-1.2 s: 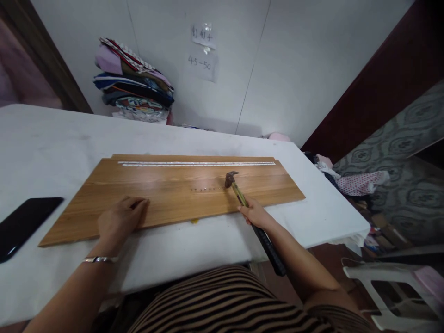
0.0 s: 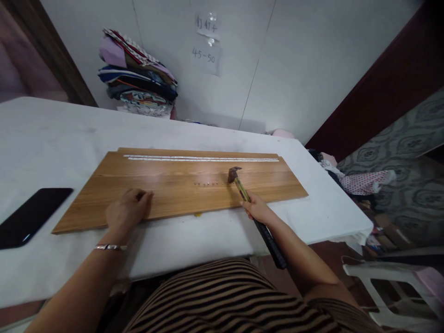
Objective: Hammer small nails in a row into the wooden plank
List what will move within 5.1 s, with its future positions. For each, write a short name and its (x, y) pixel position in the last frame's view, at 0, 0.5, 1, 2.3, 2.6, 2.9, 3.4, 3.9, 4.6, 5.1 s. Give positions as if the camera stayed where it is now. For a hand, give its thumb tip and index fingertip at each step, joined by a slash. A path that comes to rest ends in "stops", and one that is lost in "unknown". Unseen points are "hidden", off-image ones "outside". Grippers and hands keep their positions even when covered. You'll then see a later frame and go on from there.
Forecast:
left hand: (150, 192)/(146, 196) (149, 191)/(145, 196) (148, 190)/(144, 195) (147, 191)/(146, 195) (147, 191)/(147, 195) (154, 195)/(153, 202) (183, 191)/(184, 188) (195, 187)/(196, 188) (203, 185)/(204, 188) (201, 184)/(202, 188)

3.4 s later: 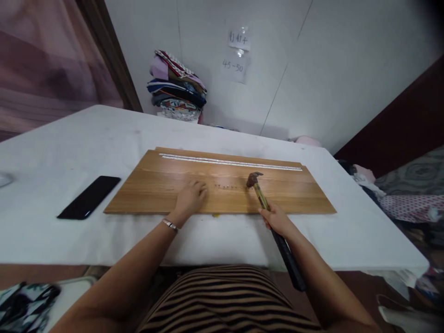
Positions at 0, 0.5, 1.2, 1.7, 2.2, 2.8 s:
left hand: (205, 189)/(206, 187) (215, 187)/(215, 188) (223, 187)/(223, 190) (222, 186)/(222, 189) (203, 189)/(204, 191) (204, 189)/(204, 191)

